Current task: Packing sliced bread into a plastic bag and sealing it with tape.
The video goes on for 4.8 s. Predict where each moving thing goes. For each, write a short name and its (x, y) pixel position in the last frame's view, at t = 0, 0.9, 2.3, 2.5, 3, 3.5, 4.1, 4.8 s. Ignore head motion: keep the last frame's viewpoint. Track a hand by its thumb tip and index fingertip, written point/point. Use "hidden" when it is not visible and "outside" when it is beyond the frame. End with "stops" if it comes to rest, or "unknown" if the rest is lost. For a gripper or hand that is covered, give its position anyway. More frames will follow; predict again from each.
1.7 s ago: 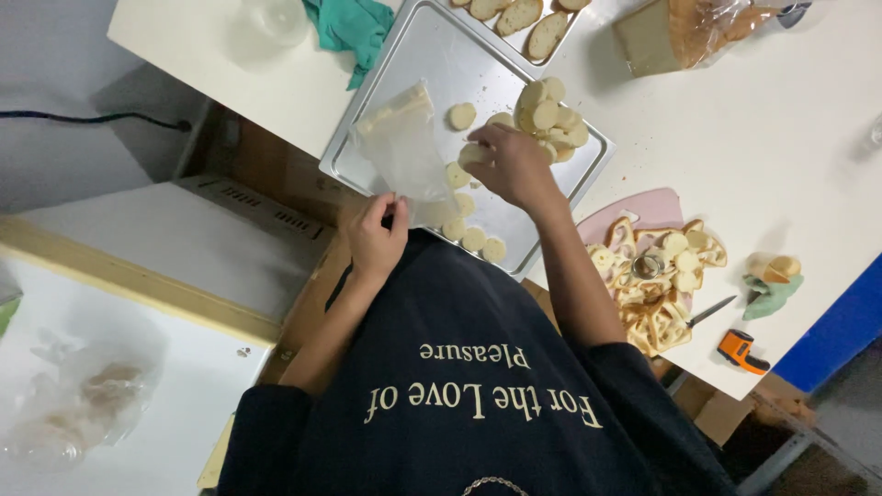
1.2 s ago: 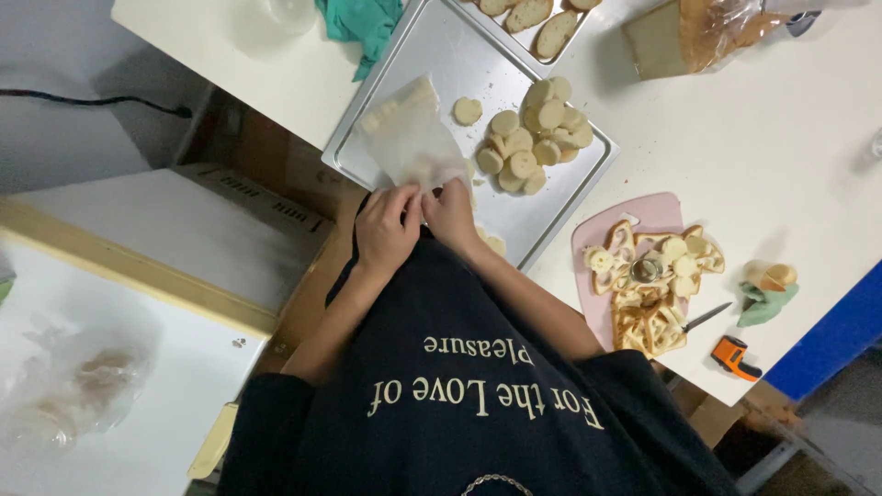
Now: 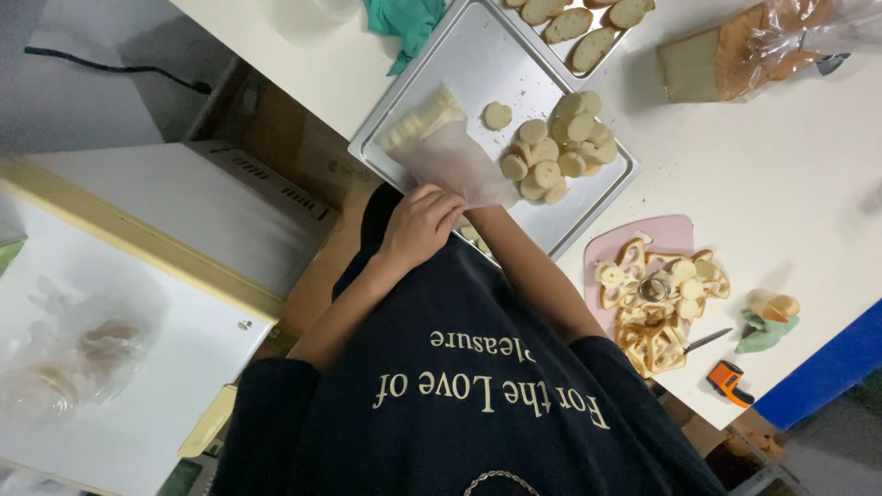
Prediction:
left hand: (460, 209)/(459, 205) (396, 149)/(399, 154) (412, 195)/(415, 196) (413, 190)/(412, 196) (416, 195)/(413, 203) (411, 188)/(409, 192) (420, 193)/(419, 195) (423, 198)/(421, 198)
right hand: (421, 170)/(416, 154) (420, 174)/(409, 159) (412, 169)/(413, 149) (410, 167)/(400, 125) (421, 178)/(393, 131) (415, 175)/(412, 157) (417, 169)/(415, 158) (418, 176)/(410, 152)

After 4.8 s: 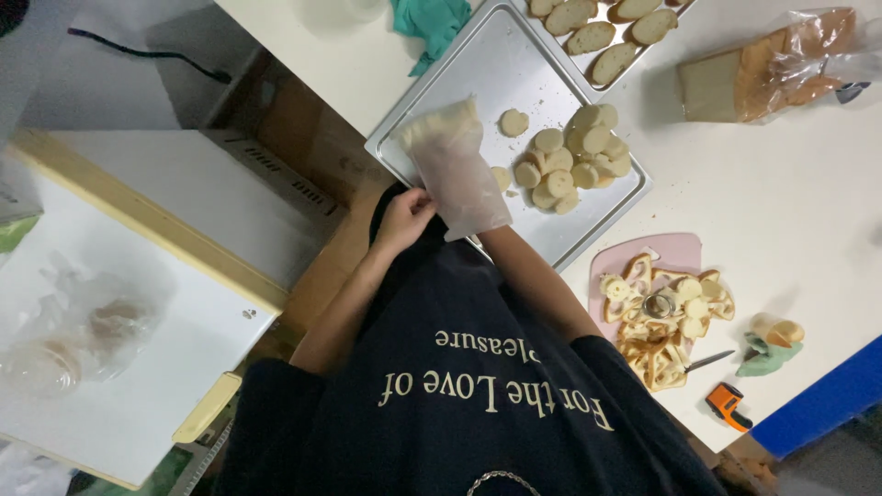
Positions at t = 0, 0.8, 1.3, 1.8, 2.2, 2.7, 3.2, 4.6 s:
clear plastic bag: (453, 165) (452, 168) (457, 160) (467, 156) (463, 135) (456, 126) stops
stack of bread rounds: hidden hidden hidden hidden hidden (615, 168) (598, 140) (602, 172)
left hand: (437, 202)/(435, 202) (412, 174)/(417, 160) (423, 144)/(402, 130) (449, 145)/(443, 90) (453, 114)/(440, 67) (538, 111)/(545, 99) (576, 128)/(582, 113) (582, 131)/(597, 140)
right hand: (435, 180)/(429, 155) (420, 177)/(421, 159) (446, 179)/(446, 151) (455, 159)/(455, 135) (468, 165)/(477, 130) (613, 172)/(627, 158) (596, 152)/(608, 133) (573, 195)/(620, 144)

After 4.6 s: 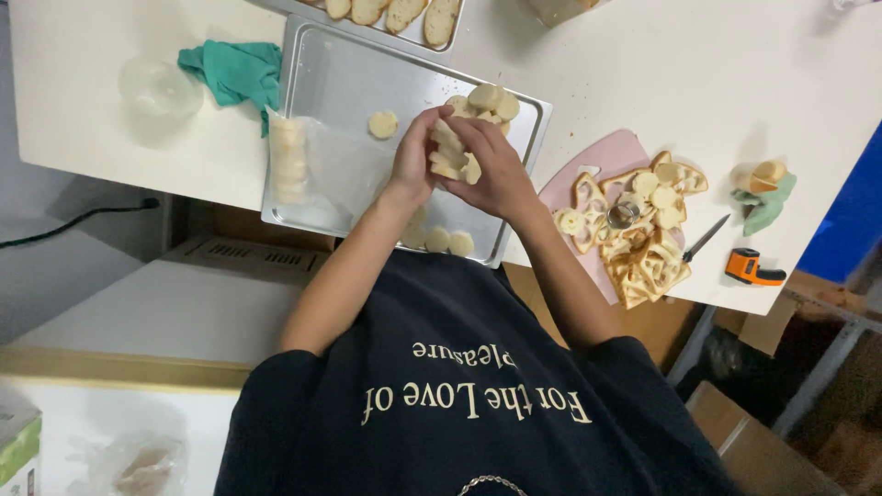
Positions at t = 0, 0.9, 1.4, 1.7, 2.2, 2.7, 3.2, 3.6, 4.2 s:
stack of bread rounds: (451, 152) (465, 174) (355, 178) (307, 171) (293, 165) (300, 155) (318, 146) stops
left hand: (428, 112)/(451, 110) (436, 182)/(425, 167) (360, 212)/(355, 209) (375, 221)/(372, 215) (333, 206)/(339, 208) (338, 192)/(344, 204) (311, 188)/(318, 203) (369, 228)/(345, 214) (395, 242)/(381, 218)
right hand: (444, 183)/(447, 120) (459, 205)/(468, 152) (361, 200)/(356, 174) (327, 199)/(322, 161) (314, 182)/(312, 148) (323, 170)/(322, 130) (411, 221)/(398, 209) (392, 141)/(379, 115) (464, 260)/(456, 233)

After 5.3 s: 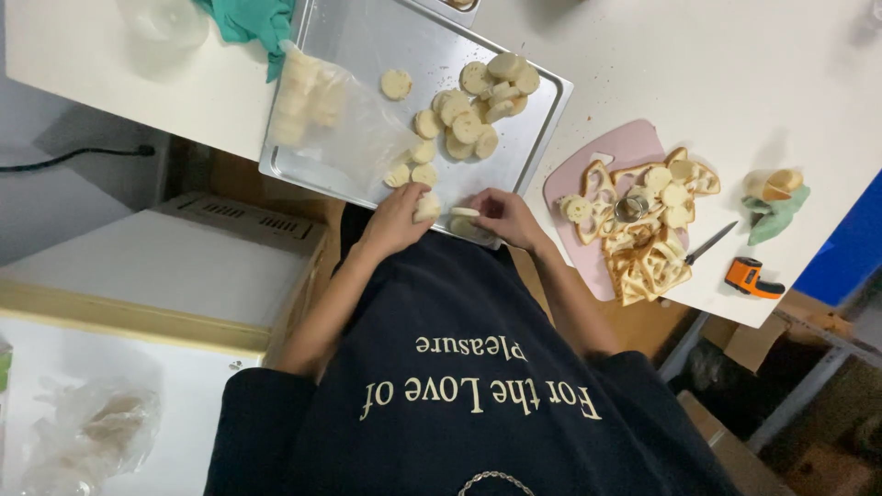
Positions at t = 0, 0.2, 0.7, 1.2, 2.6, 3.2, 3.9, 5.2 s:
stack of bread rounds: (441, 212) (440, 202) (431, 202) (434, 201) (485, 180) (538, 247) (546, 205) (337, 138)
left hand: (432, 221)/(426, 192) (436, 204)/(424, 179) (420, 201)/(412, 182) (422, 201)/(417, 182) (473, 164)/(486, 151) (496, 225)/(540, 194) (473, 205)/(520, 149) (352, 192)/(348, 189)
right hand: (471, 224)/(470, 210) (463, 225)/(465, 198) (483, 244)/(468, 218) (465, 229)/(460, 216) (482, 195)/(509, 180) (493, 290)/(614, 268) (494, 231)/(566, 169) (359, 164)/(352, 129)

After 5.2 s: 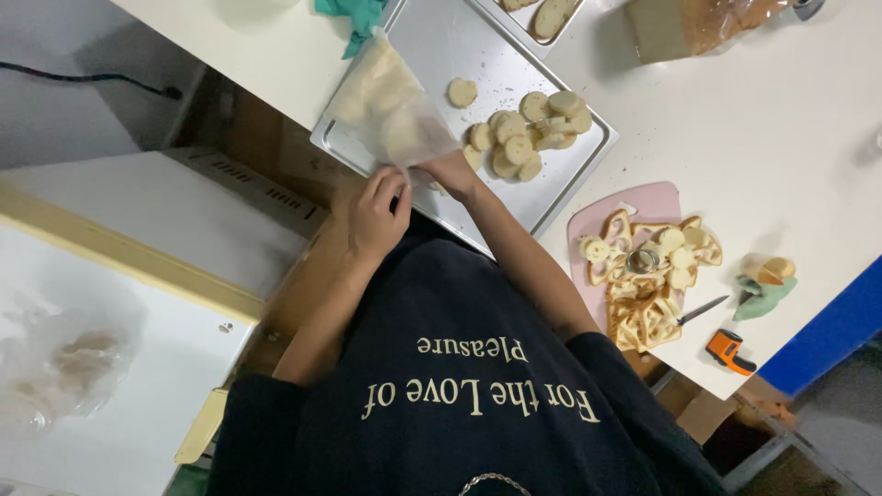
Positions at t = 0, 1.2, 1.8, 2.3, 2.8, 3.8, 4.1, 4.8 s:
clear plastic bag: (389, 107) (396, 119) stops
stack of bread rounds: (401, 134) (377, 110) (394, 111) hidden hidden hidden hidden hidden
stack of bread rounds: hidden hidden (544, 132) (548, 138) (535, 182) (549, 196) (551, 203) (556, 198)
left hand: (407, 187)/(404, 183) (422, 205)/(418, 205) (431, 193)/(427, 183) (528, 117)/(537, 104) (544, 109)/(541, 98) (549, 155)/(560, 162) (552, 143)/(574, 184) (550, 150)/(558, 172)
right hand: (410, 163)/(410, 129) (379, 139)/(391, 114) (480, 212)/(471, 201) (561, 153)/(565, 121) (527, 206)/(537, 180) (543, 223)/(573, 182) (543, 224)/(581, 170) (541, 224)/(580, 168)

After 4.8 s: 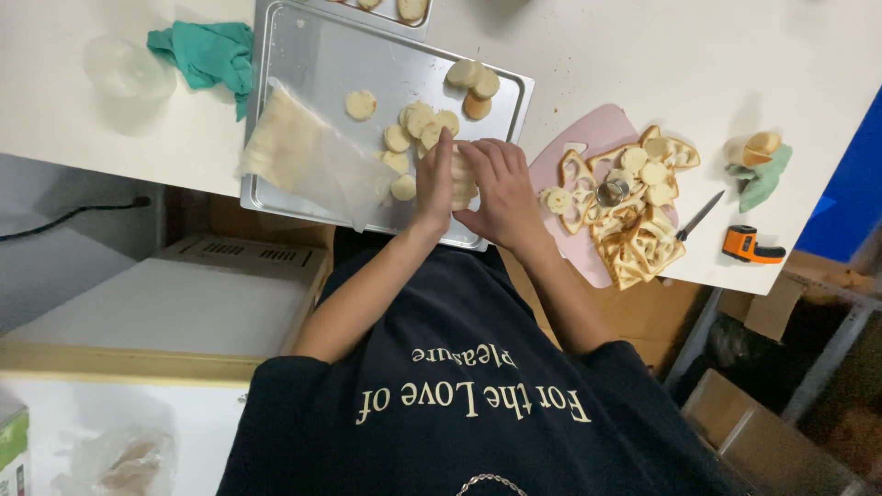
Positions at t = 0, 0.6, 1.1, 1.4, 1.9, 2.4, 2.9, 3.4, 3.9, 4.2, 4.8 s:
stack of bread rounds: (462, 179) (451, 183) (450, 189) (452, 190) (357, 189) (305, 153) (310, 144) (326, 145) hidden hidden hidden
handful of bread rounds: (473, 77) (473, 77) (473, 77) (473, 77) (473, 77) (473, 77) (473, 77) (473, 77) (484, 65) (489, 83) (478, 109)
left hand: (442, 133)/(467, 148) (429, 125)/(472, 160) (433, 136)/(470, 163) (442, 180)/(438, 169) (347, 221)/(340, 220) (358, 226)/(353, 229) (363, 217)/(358, 218) (366, 209)/(350, 191) (440, 147)/(433, 96) (427, 143)/(422, 112) (417, 144)/(418, 112)
right hand: (459, 210)/(464, 145) (459, 214)/(462, 151) (457, 217)/(452, 158) (458, 218)/(455, 165) (366, 211)/(358, 183) (330, 170)/(335, 133) (325, 161)/(343, 126) (436, 155)/(431, 150) (474, 66)/(483, 49) (484, 85)/(491, 66) (478, 121)/(479, 91)

